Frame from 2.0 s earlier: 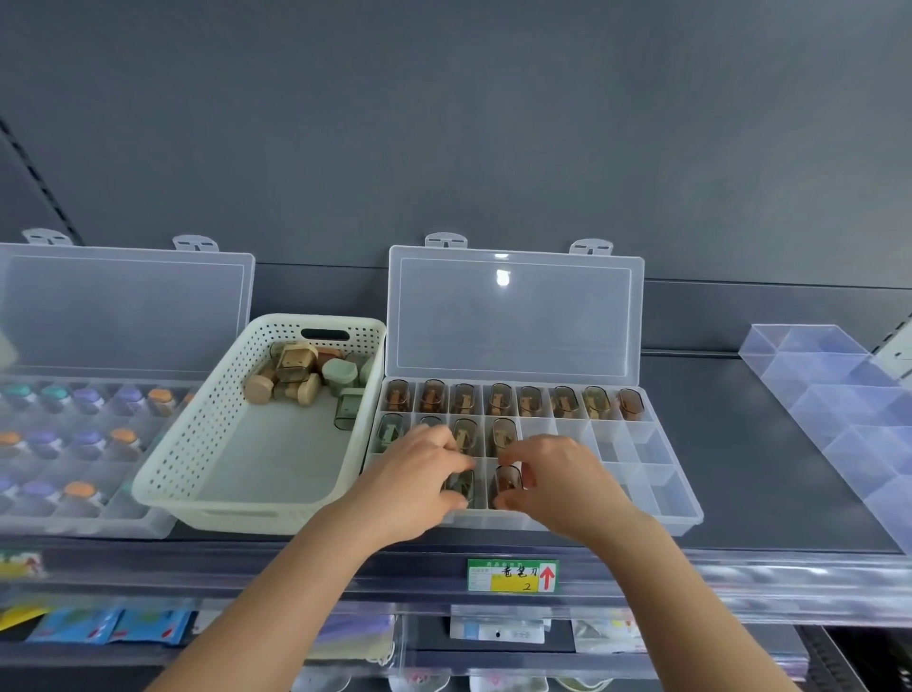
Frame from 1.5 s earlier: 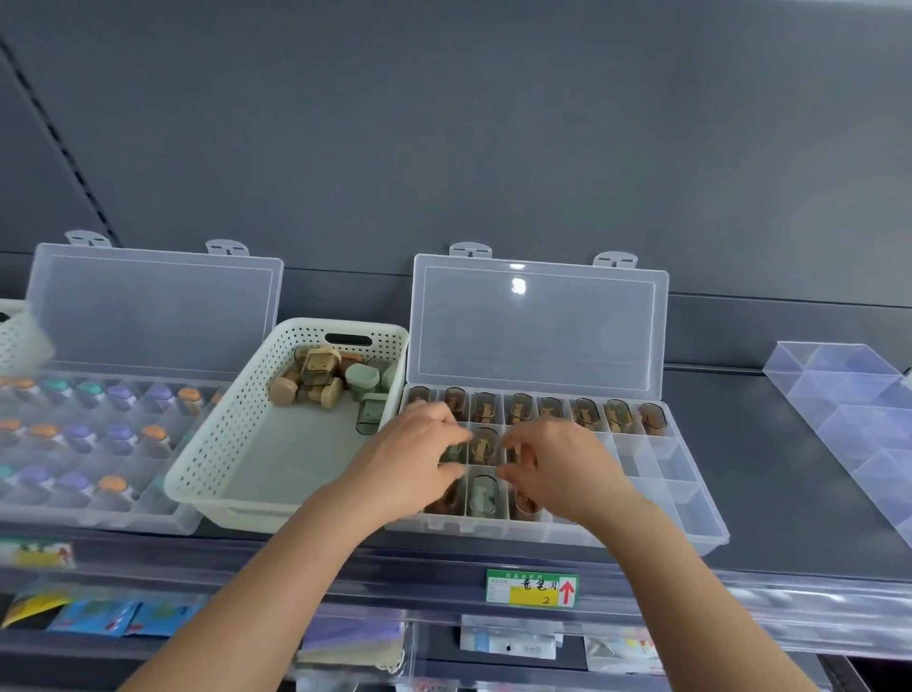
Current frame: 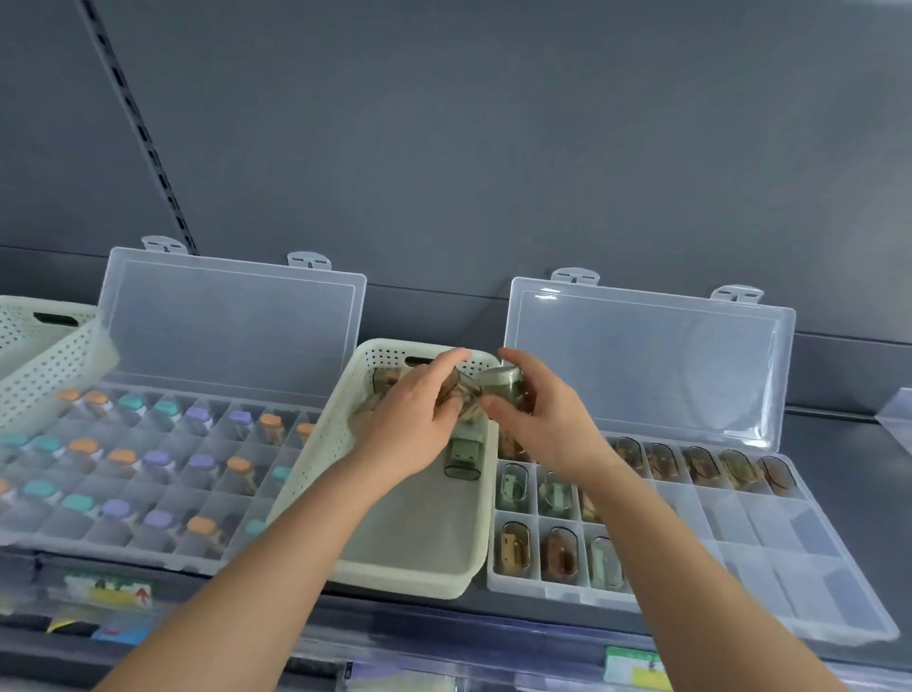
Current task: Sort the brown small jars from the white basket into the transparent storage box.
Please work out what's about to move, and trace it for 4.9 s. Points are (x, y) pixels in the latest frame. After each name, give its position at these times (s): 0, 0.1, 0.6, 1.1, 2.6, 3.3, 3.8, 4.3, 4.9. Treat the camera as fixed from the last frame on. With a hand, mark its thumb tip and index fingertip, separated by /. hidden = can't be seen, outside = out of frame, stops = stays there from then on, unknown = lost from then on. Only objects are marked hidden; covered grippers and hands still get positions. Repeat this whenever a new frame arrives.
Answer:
tan small jar: (459, 391) (488, 392) (656, 450) (693, 493) (681, 512) stops
green small jar: (500, 384) (536, 391) (722, 465) (766, 500) hidden (723, 511) stops
brown small jar: (368, 416) (368, 416) (368, 416) (368, 416) (368, 416) (389, 401) (407, 389) (577, 411) (817, 597)
tan small jar: (403, 420) (403, 420) (403, 420) (403, 420) hidden hidden (428, 391) (625, 413) (863, 593)
left hand: (462, 391)/(472, 347) (487, 391)/(501, 354) (667, 459)/(658, 396) (727, 514)/(700, 455) (515, 428)/(514, 413) (369, 418)/(376, 411) (390, 414)/(389, 412) (577, 430)/(581, 389) (738, 580)/(764, 551)
right hand: (482, 396)/(493, 353) (514, 395)/(537, 366) (713, 456)/(703, 430) (744, 514)/(743, 462) (591, 455)/(582, 425) (401, 424)/(415, 409) (428, 402)/(440, 380) (593, 426)/(607, 380) (781, 583)/(765, 525)

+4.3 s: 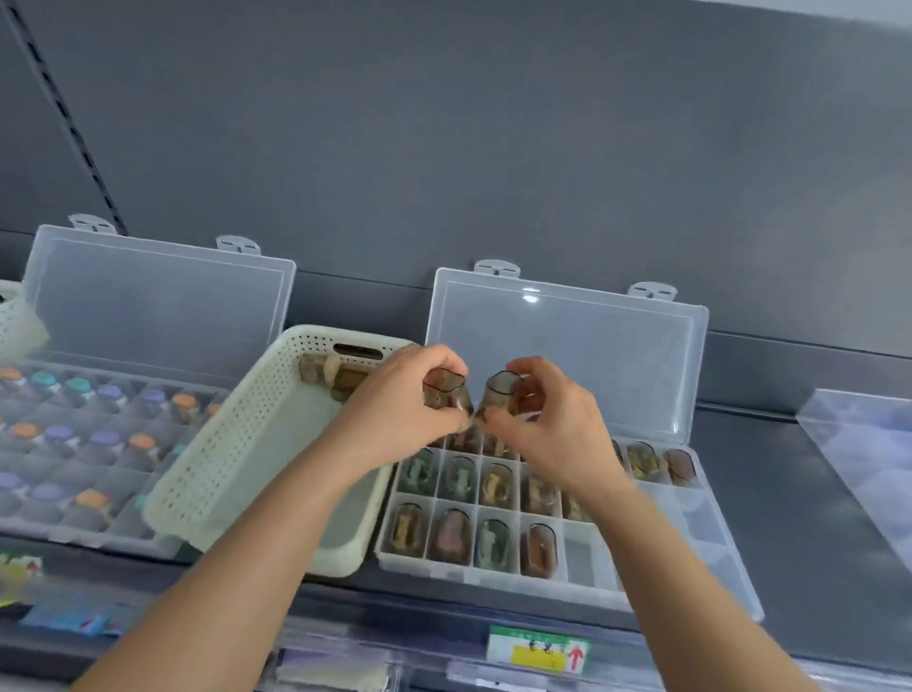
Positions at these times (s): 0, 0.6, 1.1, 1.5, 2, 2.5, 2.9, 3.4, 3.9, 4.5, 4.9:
brown small jar: (446, 391) (635, 563) (620, 578) (630, 580) (634, 593) stops
tan small jar: (499, 395) (662, 550) (631, 561) (636, 560) (625, 567) stops
tan small jar: (319, 370) (319, 370) (319, 370) (319, 370) (319, 370) (319, 370) (322, 380) (326, 394) (388, 370) (650, 487) (674, 499)
dark brown small jar: (349, 380) (349, 380) (349, 380) (349, 380) (349, 380) (349, 380) (346, 381) (355, 389) (430, 370) (701, 487) (721, 501)
left hand: (465, 413)/(472, 374) (609, 561)/(635, 534) (594, 568)/(622, 544) (608, 564)/(619, 536) (569, 515)/(563, 487) (313, 413)/(322, 385) (300, 371)/(322, 352) (323, 403)/(317, 380) (402, 389)/(396, 343) (673, 503)/(661, 428) (680, 515)/(691, 457)
right hand: (483, 410)/(504, 367) (648, 565)/(643, 510) (629, 573)/(614, 516) (623, 558)/(615, 530) (596, 513)/(577, 486) (388, 410)/(390, 397) (351, 402)/(351, 378) (348, 398)/(356, 376) (428, 372)/(416, 344) (676, 505)/(688, 488) (701, 516)/(708, 476)

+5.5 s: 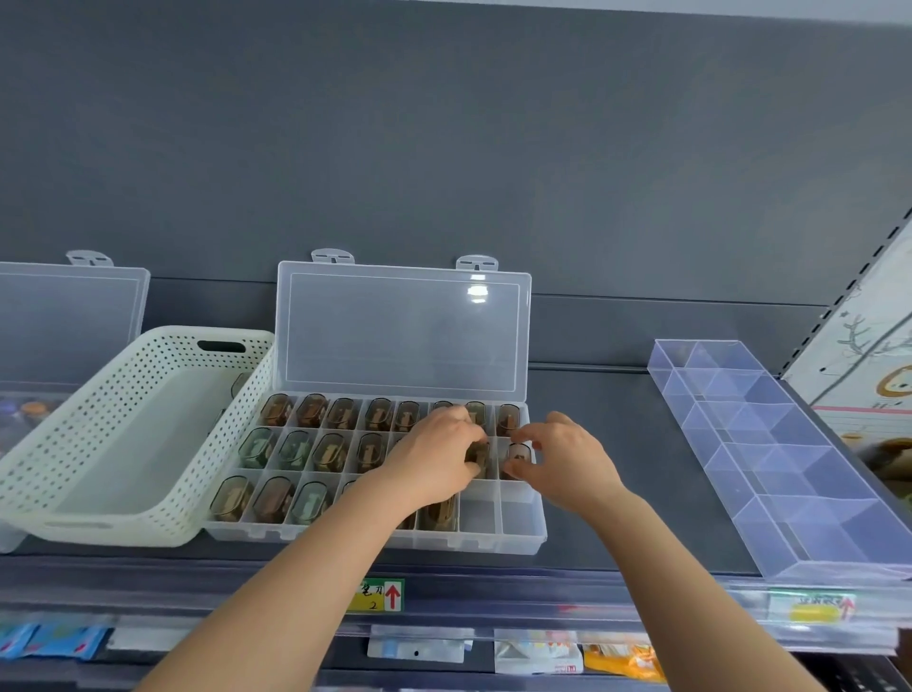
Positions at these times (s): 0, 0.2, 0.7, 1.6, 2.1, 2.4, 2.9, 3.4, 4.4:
green small jar: hidden hidden hidden (225, 422) (185, 383) (205, 361) (401, 457) (475, 503) (477, 510)
green small jar: (239, 385) (239, 385) (239, 385) (243, 382) (233, 349) (267, 341) (461, 439) (529, 497) (516, 512)
left hand: (482, 457)/(492, 423) (485, 454)/(491, 425) (408, 420)/(412, 395) (224, 441)/(237, 405) (185, 405)/(200, 358) (208, 364)/(213, 342) (415, 469)/(412, 410) (494, 504)/(489, 447) (458, 482)/(459, 442)
right hand: (501, 453)/(506, 431) (502, 452)/(504, 432) (450, 421)/(450, 394) (243, 376)/(251, 372) (224, 358)/(237, 331) (255, 355)/(268, 317) (450, 458)/(458, 419) (520, 509)/(518, 459) (491, 484)/(486, 453)

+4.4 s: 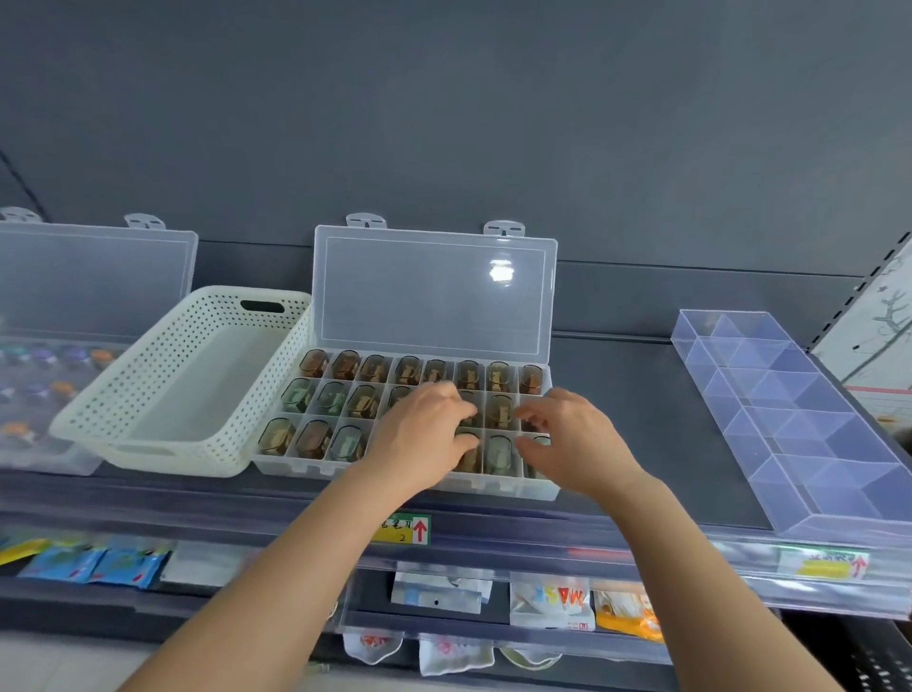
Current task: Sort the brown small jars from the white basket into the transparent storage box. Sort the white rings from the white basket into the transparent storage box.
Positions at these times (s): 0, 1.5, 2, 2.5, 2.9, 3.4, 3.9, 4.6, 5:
white perforated basket: (192, 381) (179, 359) outside outside outside outside outside outside outside
left hand: (481, 429)/(483, 394) (39, 354)/(74, 345) outside outside outside outside outside outside outside
right hand: (512, 432)/(508, 405) (230, 350)/(244, 319) (20, 348)/(17, 320) outside outside outside outside outside outside

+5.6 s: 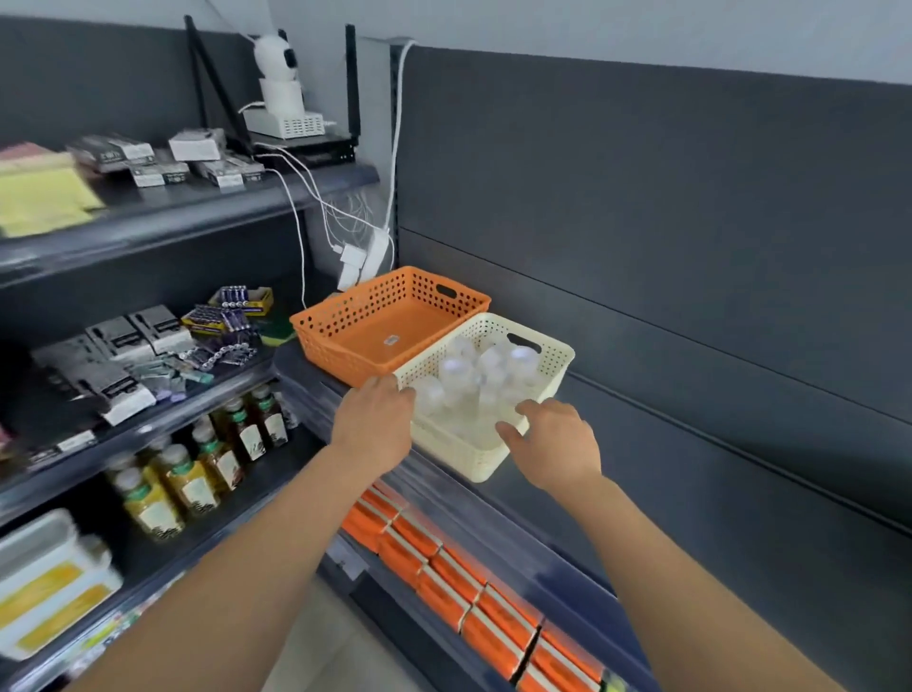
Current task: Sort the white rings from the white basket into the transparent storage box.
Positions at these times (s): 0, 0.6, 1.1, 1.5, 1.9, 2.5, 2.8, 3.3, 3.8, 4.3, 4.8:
cream perforated basket: (482, 392) (515, 397) (540, 409) (676, 457) outside hidden hidden hidden hidden hidden hidden
left hand: (394, 415)/(406, 399) (450, 368)/(461, 357) (480, 375)/(496, 377) (595, 392)/(616, 406) outside unknown
right hand: (503, 418)/(520, 407) (585, 413)/(584, 404) (616, 442)/(613, 445) (801, 531)/(779, 509) outside unknown

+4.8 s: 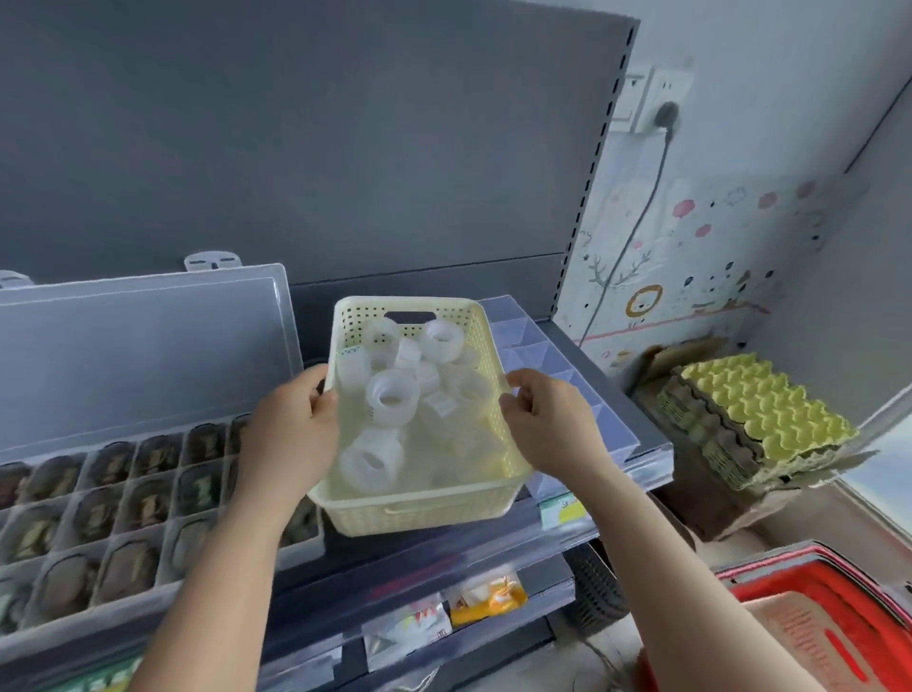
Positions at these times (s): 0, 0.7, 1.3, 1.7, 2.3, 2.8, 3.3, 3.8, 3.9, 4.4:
cream perforated basket: (418, 414) (403, 403) (409, 385) stops
white tape ring: (392, 395) (392, 395) (377, 391) (380, 372) (471, 293) (471, 323) stops
white tape ring: (440, 340) (440, 340) (440, 340) (423, 320) (507, 273) (502, 307) (503, 320) stops
white tape ring: (408, 355) (408, 355) (408, 355) (408, 355) (408, 355) (408, 355) (408, 355) (408, 355) (388, 344) (391, 350)
left hand: (329, 386)/(345, 370) (315, 405)/(313, 388) (405, 394)/(390, 379) (388, 374)/(380, 371) (460, 291)/(464, 296) (456, 320)/(457, 331) (452, 317)/(457, 331) (375, 358)/(361, 367) (377, 365)/(363, 372) (370, 357)/(372, 365)
right hand: (511, 392)/(505, 388) (474, 392)/(469, 382) (425, 349)/(411, 332) (409, 340)/(393, 335) (504, 289)/(497, 287) (500, 312)/(498, 318) (500, 309)/(511, 321) (418, 354)/(408, 349) (412, 360)/(409, 355) (423, 355)/(408, 356)

